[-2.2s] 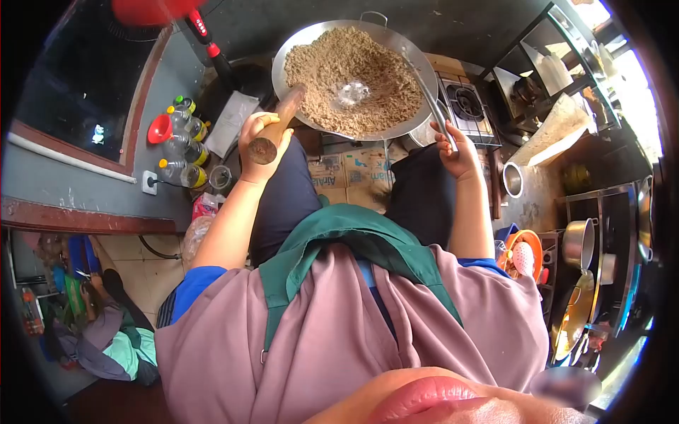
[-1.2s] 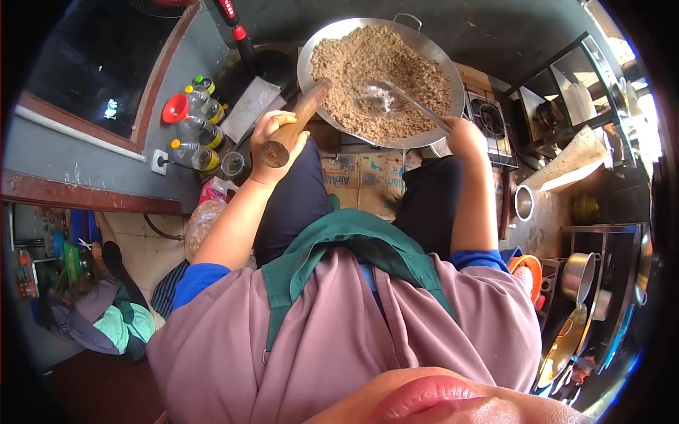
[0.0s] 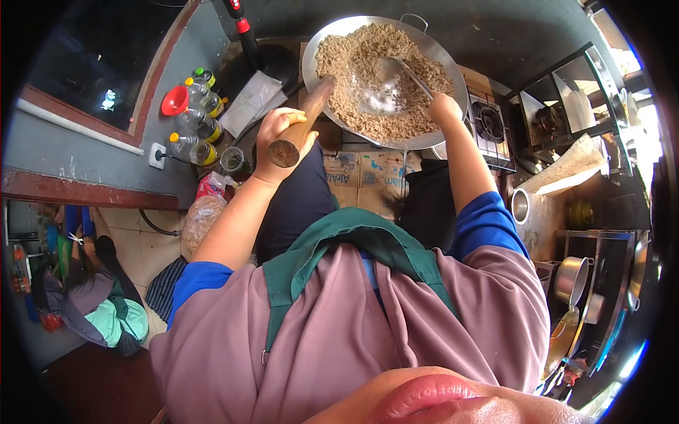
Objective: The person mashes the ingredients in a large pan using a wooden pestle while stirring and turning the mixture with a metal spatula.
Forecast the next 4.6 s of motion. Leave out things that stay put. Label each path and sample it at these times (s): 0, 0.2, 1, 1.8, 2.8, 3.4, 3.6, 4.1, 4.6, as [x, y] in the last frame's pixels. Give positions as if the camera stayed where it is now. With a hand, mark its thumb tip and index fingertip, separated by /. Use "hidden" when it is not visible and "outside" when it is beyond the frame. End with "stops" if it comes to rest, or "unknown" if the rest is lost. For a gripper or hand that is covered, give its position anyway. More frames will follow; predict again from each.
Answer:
wooden pestle: [303, 119] [300, 118] [302, 115] [317, 62] [392, 37] [387, 46] [384, 47] [391, 44] [395, 42]
long metal spatula: [413, 77] [419, 91] [404, 76] [447, 112] [453, 108] stops
left hand: [313, 135]/[302, 119] [309, 135]/[297, 119] [311, 133]/[300, 118] [334, 46]/[322, 43] outside outside outside outside outside
right hand: [435, 103]/[432, 101] [438, 125]/[433, 121] [425, 107]/[421, 99] [475, 167]/[477, 148] [464, 154]/[470, 141] stops

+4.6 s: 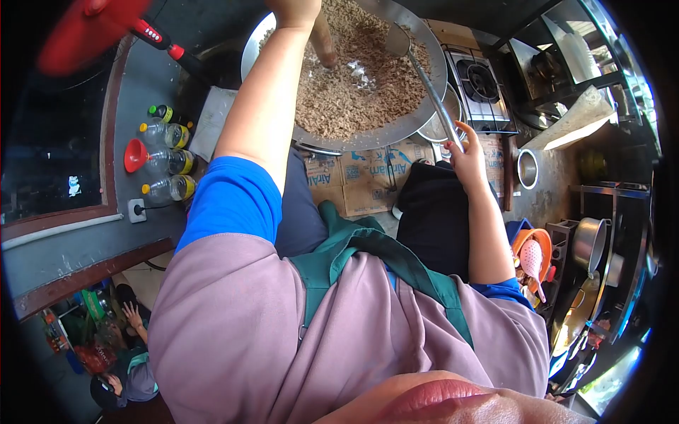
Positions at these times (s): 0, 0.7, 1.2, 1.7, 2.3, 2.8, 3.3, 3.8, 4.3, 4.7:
wooden pestle: [318, 30] [333, 24] [333, 30] [340, 17] [336, 27] [343, 22] [347, 27] [349, 20] stops

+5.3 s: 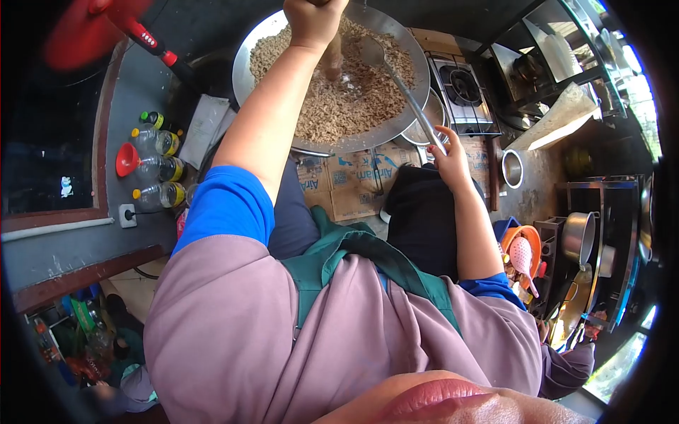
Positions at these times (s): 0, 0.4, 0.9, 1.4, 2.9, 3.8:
wooden pestle: [331, 40] [317, 53] [375, 48] [381, 260] [374, 245] [330, 268]
long metal spatula: [407, 95] [404, 97] [402, 118] [395, 116] [392, 140] [389, 138]
left hand: outside outside [419, 52]/[407, 24] [423, 269]/[409, 270] [397, 281]/[404, 280] [365, 259]/[358, 261]
right hand: [430, 149]/[435, 130] [426, 150]/[432, 132] [420, 158]/[422, 137] [406, 166]/[407, 143] [410, 190]/[401, 173] [415, 194]/[417, 170]

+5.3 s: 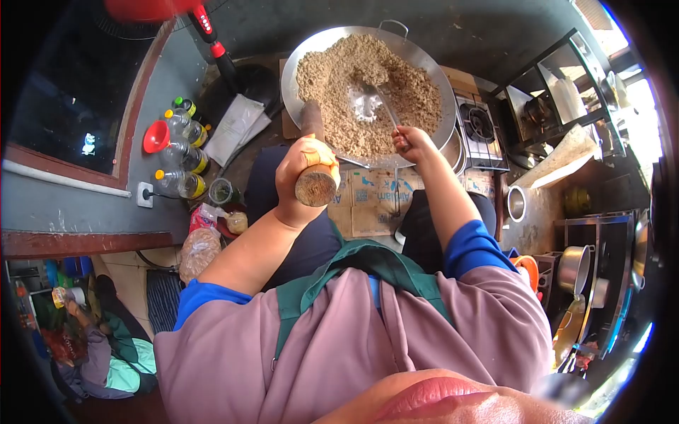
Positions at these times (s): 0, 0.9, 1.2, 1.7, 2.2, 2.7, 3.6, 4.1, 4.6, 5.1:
wooden pestle: [314, 148] [332, 161] [333, 161] [329, 161] [312, 153] [313, 154] [330, 164] [323, 160] [312, 156] [310, 148]
long metal spatula: [386, 107] [496, 147] [492, 167] [485, 140] [375, 116] [384, 108] [488, 169] [483, 139] [406, 104] [415, 132]
left hand: [339, 165]/[332, 162] [350, 169]/[344, 166] [352, 171]/[344, 166] [349, 171]/[341, 167] [336, 168]/[328, 165] [337, 169]/[330, 167] [347, 173]/[344, 169] [341, 172]/[337, 169] [334, 170]/[327, 166] [332, 169]/[324, 165]
right hand: [397, 125]/[396, 129] [500, 186]/[498, 191] [498, 201]/[499, 202] [509, 174]/[510, 170] [400, 135]/[405, 148] [398, 132]/[398, 138] [496, 207]/[496, 204] [503, 186]/[506, 166] [426, 131]/[427, 131] [451, 149]/[453, 147]

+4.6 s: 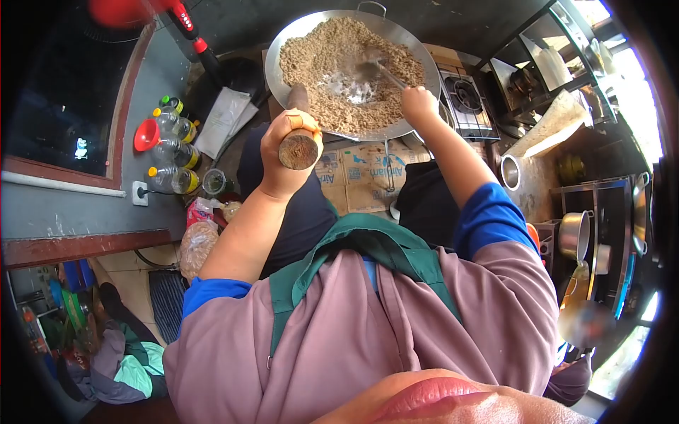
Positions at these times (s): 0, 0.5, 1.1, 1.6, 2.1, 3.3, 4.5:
wooden pestle: [298, 121] [296, 115] [295, 112] [303, 115] [312, 123] [317, 121] [300, 120]
long metal spatula: [388, 75] [400, 101] [400, 104] [360, 82] [428, 93] [471, 106] [360, 90]
left hand: [321, 134]/[313, 127] [319, 133]/[311, 128] [320, 130]/[313, 124] [325, 133]/[319, 127] [332, 135]/[326, 127] [333, 134]/[328, 127] [320, 136]/[314, 127]
right hand: [410, 99]/[411, 99] [437, 114]/[439, 112] [437, 112]/[439, 111] [377, 104]/[376, 108] [452, 135]/[447, 138] [487, 152]/[492, 140] [399, 112]/[386, 104]

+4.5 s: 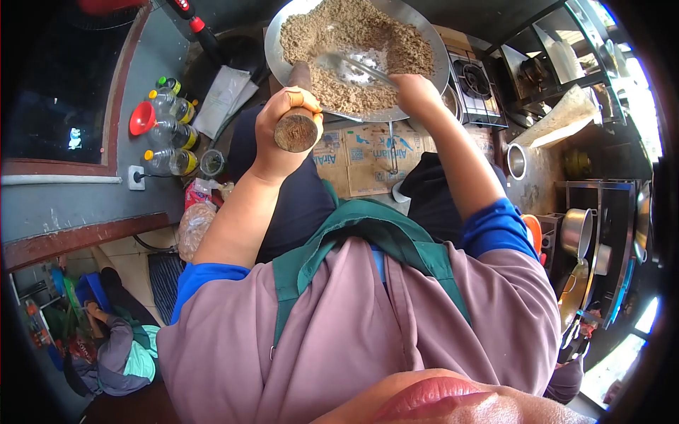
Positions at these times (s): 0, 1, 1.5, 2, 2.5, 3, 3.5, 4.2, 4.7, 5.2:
wooden pestle: [297, 101] [278, 98] [278, 99] [275, 97] [278, 95] [282, 95] [303, 102] [323, 104] [323, 105] [315, 101]
long metal spatula: [365, 69] [396, 75] [360, 53] [396, 73] [400, 58] [370, 62] [417, 67] [487, 126] [496, 119] [393, 89]
left hand: [319, 118]/[312, 109] [304, 114]/[293, 107] [302, 116]/[292, 109] [300, 114]/[289, 106] [304, 113]/[295, 107] [308, 114]/[298, 106] [324, 119]/[319, 110] [341, 119]/[337, 110] stops
right hand: [406, 93]/[393, 85] [437, 95]/[431, 102] [384, 66]/[382, 70] [431, 94]/[429, 94] [430, 86]/[432, 77] [388, 81]/[387, 85] [439, 113]/[435, 106] [491, 165]/[495, 160] [496, 156]/[505, 151] [430, 105]/[436, 104]

